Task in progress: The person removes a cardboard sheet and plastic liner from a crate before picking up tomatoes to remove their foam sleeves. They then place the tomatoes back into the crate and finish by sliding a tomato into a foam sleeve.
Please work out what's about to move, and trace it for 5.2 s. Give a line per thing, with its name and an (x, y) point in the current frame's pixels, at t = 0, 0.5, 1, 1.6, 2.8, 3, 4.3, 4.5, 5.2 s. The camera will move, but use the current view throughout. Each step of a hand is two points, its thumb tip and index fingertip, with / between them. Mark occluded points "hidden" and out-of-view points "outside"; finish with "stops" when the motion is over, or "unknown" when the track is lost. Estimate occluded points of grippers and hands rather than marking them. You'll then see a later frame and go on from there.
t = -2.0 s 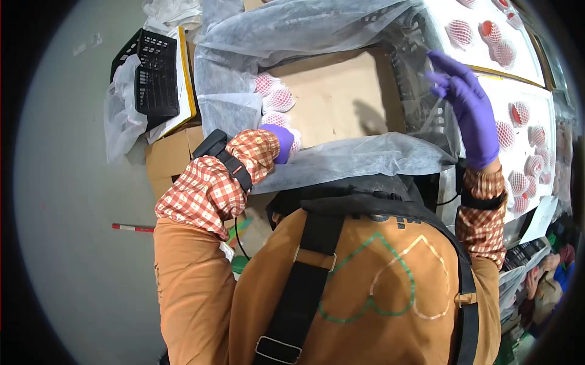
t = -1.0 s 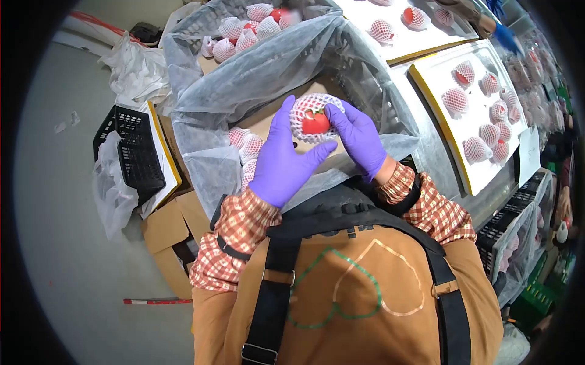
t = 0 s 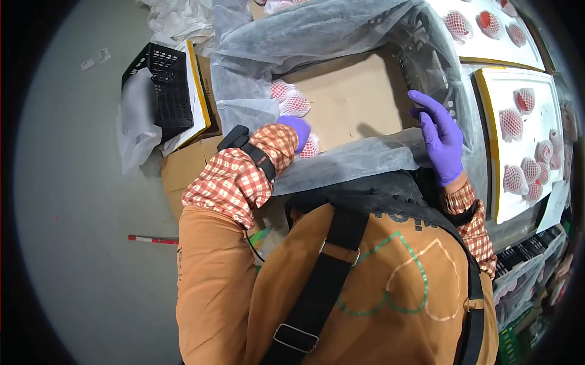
red tomato: (301, 142) (328, 132) (371, 116) (388, 122) (352, 113) (348, 102) (476, 54) (491, 51) (547, 117)
white foam net sleeve: (301, 142) (327, 132) (368, 117) (386, 114) (422, 110) (417, 84) (475, 54) (491, 51) (547, 118)
red tomato: (310, 145) (310, 145) (310, 145) (310, 145) (310, 145) (310, 145) hidden hidden (358, 117)
white foam net sleeve: (310, 145) (310, 145) (310, 145) (310, 145) (310, 145) (310, 145) hidden hidden (358, 115)
left hand: (296, 145)/(301, 135) (297, 141)/(298, 135) (357, 127)/(359, 76) (380, 137)/(352, 83) (346, 112)/(356, 84) (365, 120)/(339, 68) (444, 101)/(453, 64) (348, 125)/(346, 104) (361, 132)/(353, 105)
right hand: (423, 116)/(417, 95) (425, 120)/(418, 100) (404, 121)/(394, 89) (393, 103)/(379, 77) (439, 110)/(418, 80) (428, 96)/(419, 77) (473, 68)/(473, 48) (497, 62)/(489, 54) (450, 117)/(443, 92)

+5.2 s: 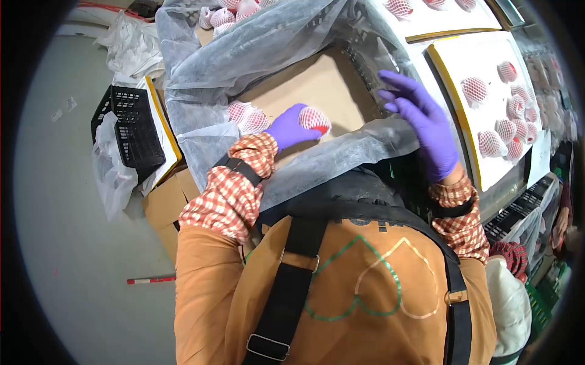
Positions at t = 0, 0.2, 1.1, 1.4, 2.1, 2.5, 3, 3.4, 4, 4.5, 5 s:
red tomato: (314, 121) (323, 107) (284, 111) (288, 110) (314, 111) (340, 124) (336, 90) (187, 38) (204, 32) stops
white foam net sleeve: (314, 120) (322, 103) (345, 117) (367, 88) (331, 82) (313, 103) (334, 90) (187, 38) (204, 32) stops
red tomato: (253, 145) (253, 145) (253, 145) (253, 145) (253, 145) (253, 145) (253, 145) (253, 145) (274, 127) (316, 94) (312, 99)
white foam net sleeve: (253, 145) (253, 145) (253, 145) (253, 145) (253, 145) (253, 145) (253, 145) (253, 145) (274, 127) (316, 94) (312, 99)
left hand: (321, 136)/(309, 110) (327, 128)/(317, 90) (225, 117)/(284, 96) (238, 117)/(296, 96) (317, 145)/(285, 87) (285, 112)/(301, 97) (317, 122)/(281, 65) (222, 41)/(191, 18) (266, 146)/(261, 140) (331, 113)/(311, 66) (340, 132)/(296, 78)
right hand: (399, 100)/(388, 76) (357, 123)/(363, 81) (387, 98)/(351, 98) (396, 101)/(379, 78) (307, 137)/(298, 96) (358, 123)/(308, 98) (329, 87)/(321, 63) (368, 105)/(357, 79) (375, 111)/(356, 94) (350, 109)/(350, 73) (327, 102)/(318, 69)

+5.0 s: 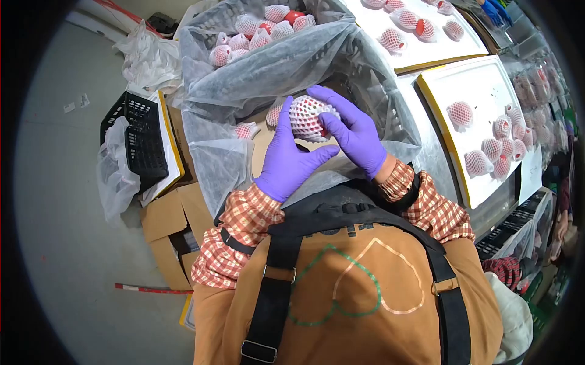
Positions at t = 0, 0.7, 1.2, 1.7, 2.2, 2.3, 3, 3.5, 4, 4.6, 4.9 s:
red tomato: (311, 119) (295, 131) (297, 128) (303, 126) (330, 138) (324, 143) (317, 94) (217, 59) stops
white foam net sleeve: (311, 119) (337, 121) (363, 115) (338, 103) (314, 113) (308, 119) (319, 94) (217, 59) stops
red tomato: (245, 131) (245, 131) (245, 131) (245, 131) (245, 131) (245, 131) (245, 131) hidden hidden (313, 118) (314, 120)
white foam net sleeve: (245, 131) (245, 131) (245, 131) (245, 131) (245, 131) (245, 131) (245, 131) hidden hidden (313, 118) (318, 108)
left hand: (332, 144)/(299, 101) (274, 139)/(301, 95) (268, 111)/(313, 110) (315, 140)/(301, 111) (289, 133)/(303, 118) (301, 130)/(314, 116) (314, 112)/(289, 59) (260, 126)/(256, 128) (277, 136)/(271, 130) (323, 119)/(324, 101) (343, 141)/(327, 95)
right hand: (322, 119)/(316, 93) (352, 103)/(343, 97) (393, 110)/(371, 92) (335, 151)/(340, 108) (333, 148)/(328, 109) (332, 146)/(319, 109) (347, 99)/(340, 73) (366, 134)/(354, 122) (371, 128)/(365, 118) (321, 137)/(328, 90) (345, 110)/(334, 97)

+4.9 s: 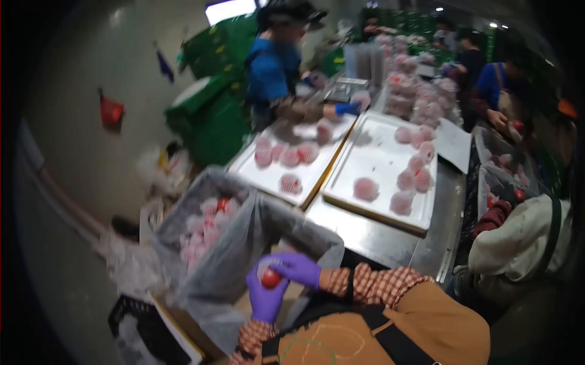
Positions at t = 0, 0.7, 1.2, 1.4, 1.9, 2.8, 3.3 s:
red tomato: (271, 276) (260, 282) (263, 286) (262, 289) (281, 287) (282, 256) (211, 213)
white foam net sleeve: (268, 267) (295, 252) (291, 247) (289, 256) (279, 269) (281, 256) (211, 213)
left hand: (287, 281)/(261, 261) (220, 286)/(253, 271) (253, 296)/(238, 277) (232, 299)/(245, 282) (240, 291)/(258, 289) (264, 262)/(236, 238) (269, 279)/(255, 269)
right hand: (272, 265)/(265, 260) (292, 242)/(274, 245) (298, 263)/(281, 250) (294, 276)/(278, 261) (265, 304)/(245, 279) (262, 249)/(258, 239) (296, 265)/(283, 261)

